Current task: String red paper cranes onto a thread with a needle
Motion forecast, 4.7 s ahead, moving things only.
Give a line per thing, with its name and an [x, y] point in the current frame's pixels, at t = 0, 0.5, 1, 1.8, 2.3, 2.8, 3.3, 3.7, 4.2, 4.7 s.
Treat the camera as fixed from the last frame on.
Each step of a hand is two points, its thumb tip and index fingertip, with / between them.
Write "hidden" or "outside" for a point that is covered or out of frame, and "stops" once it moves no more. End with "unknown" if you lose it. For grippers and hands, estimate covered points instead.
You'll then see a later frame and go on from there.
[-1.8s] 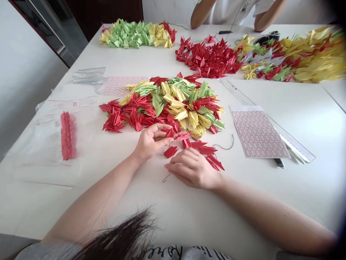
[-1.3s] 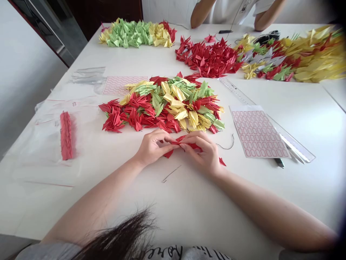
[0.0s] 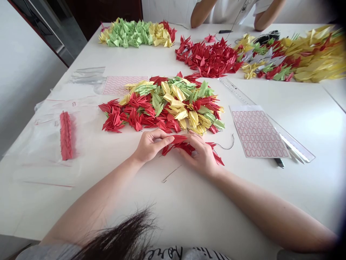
thread strung with red paper cranes: [183, 145] [190, 150] [184, 147] [187, 149] [187, 148] stops
left hand: [176, 137]/[172, 143] [170, 131]/[166, 134] [180, 146]/[178, 144] [176, 140]/[175, 138] [177, 142]/[175, 138] [178, 149]/[172, 145] [177, 143]/[167, 140] [174, 136]/[166, 136] [172, 138]/[164, 136] [176, 142]/[168, 140]
right hand: [178, 147]/[177, 144] [187, 144]/[187, 146] [183, 144]/[182, 143] [192, 142]/[188, 139] [189, 148]/[188, 140] [185, 148]/[191, 145] [191, 144]/[195, 133] [192, 143]/[193, 140] [193, 143]/[194, 140] [192, 145]/[190, 140]

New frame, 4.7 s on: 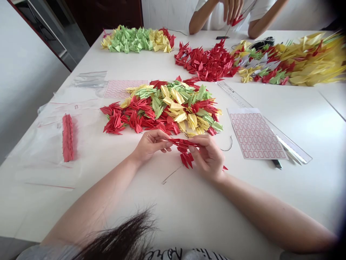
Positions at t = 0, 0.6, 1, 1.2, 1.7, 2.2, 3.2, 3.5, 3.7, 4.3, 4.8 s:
left hand: [176, 144]/[168, 141] [174, 139]/[174, 137] [175, 141]/[174, 138] [173, 137]/[172, 135] [171, 139]/[176, 138] [176, 145]/[178, 135] [175, 143]/[172, 137] [172, 138]/[168, 136] [175, 142]/[170, 140] [177, 146]/[176, 142] [173, 136]/[169, 138]
right hand: [191, 146]/[189, 141] [196, 137]/[192, 139] [194, 139]/[189, 140] [190, 143]/[186, 137] [190, 139]/[187, 142] [186, 144]/[184, 145] [191, 146]/[190, 144] [191, 146]/[189, 144] [192, 145]/[190, 143] [189, 144]/[187, 145] [192, 144]/[189, 146]

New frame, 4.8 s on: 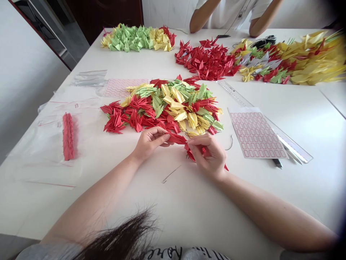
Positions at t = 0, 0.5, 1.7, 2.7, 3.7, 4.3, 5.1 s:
thread strung with red paper cranes: [184, 143] [181, 146] [188, 146] [183, 152] [183, 143] [182, 145] [182, 148]
left hand: [173, 135]/[170, 137] [180, 147]/[182, 138] [179, 145]/[175, 144] [159, 140]/[164, 141] [171, 137]/[170, 138] [170, 135]/[162, 133] [179, 152]/[178, 148]
right hand: [192, 143]/[190, 145] [188, 144]/[186, 144] [197, 140]/[194, 141] [175, 153]/[171, 141] [191, 142]/[188, 136] [198, 142]/[192, 140] [182, 151]/[179, 154]

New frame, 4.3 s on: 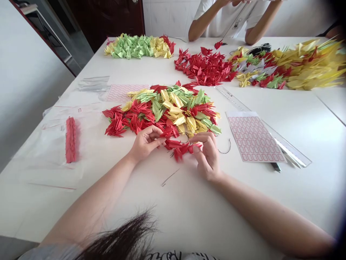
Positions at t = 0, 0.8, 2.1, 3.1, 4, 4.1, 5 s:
thread strung with red paper cranes: [181, 148] [181, 151] [185, 149] [187, 148] stops
long metal needle: [171, 177] [171, 177] [171, 177] [171, 192] hidden hidden hidden
left hand: [169, 139]/[162, 137] [178, 155]/[177, 152] [176, 150]/[179, 144] [177, 151]/[175, 137] [180, 155]/[181, 139] [180, 155]/[181, 139] [180, 154]/[182, 145]
right hand: [195, 146]/[190, 143] [181, 154]/[178, 157] [181, 149]/[185, 140] [173, 188]/[175, 194] [177, 166]/[171, 169] [177, 166]/[170, 168] [175, 164]/[167, 166]

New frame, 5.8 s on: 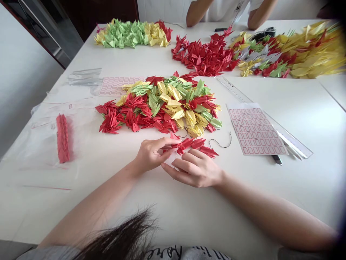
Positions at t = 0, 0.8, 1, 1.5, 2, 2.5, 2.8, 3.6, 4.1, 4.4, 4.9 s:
thread strung with red paper cranes: [187, 144] [187, 144] [187, 144] [187, 145] [187, 144] [187, 144] [180, 146] stops
long metal needle: hidden hidden hidden hidden hidden hidden [188, 147] [180, 146] [181, 145] [185, 143] [186, 141]
left hand: [175, 148]/[179, 143] [173, 146]/[181, 142] [173, 145]/[182, 141] [173, 146]/[181, 144] [172, 144]/[180, 142] [173, 145]/[180, 142] [176, 148]/[172, 142] [178, 150]/[172, 145] [180, 156]/[173, 148] [180, 153]/[176, 148] [179, 152]/[177, 147]
right hand: [175, 164]/[165, 166] [174, 163]/[165, 164] [175, 164]/[165, 164] [175, 163]/[166, 165] [173, 161]/[162, 160] [174, 160]/[161, 159] [202, 144]/[195, 139] [190, 145]/[184, 143] [189, 146]/[184, 144] [193, 140]/[188, 138] [194, 137]/[189, 138]

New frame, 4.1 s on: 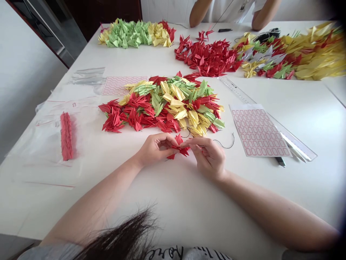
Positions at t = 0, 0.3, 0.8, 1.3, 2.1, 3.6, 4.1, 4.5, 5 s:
long metal needle: [184, 144] [188, 143] [189, 141] [188, 143] [185, 144] [185, 145] [185, 144] [185, 144] [191, 137]
right hand: [192, 145]/[187, 144] [197, 140]/[191, 138] [198, 137]/[192, 138] [194, 138]/[189, 137] [192, 142]/[186, 142] [191, 143]/[185, 142] [189, 140]/[185, 141] [190, 140]/[186, 140] [201, 132]/[196, 133]

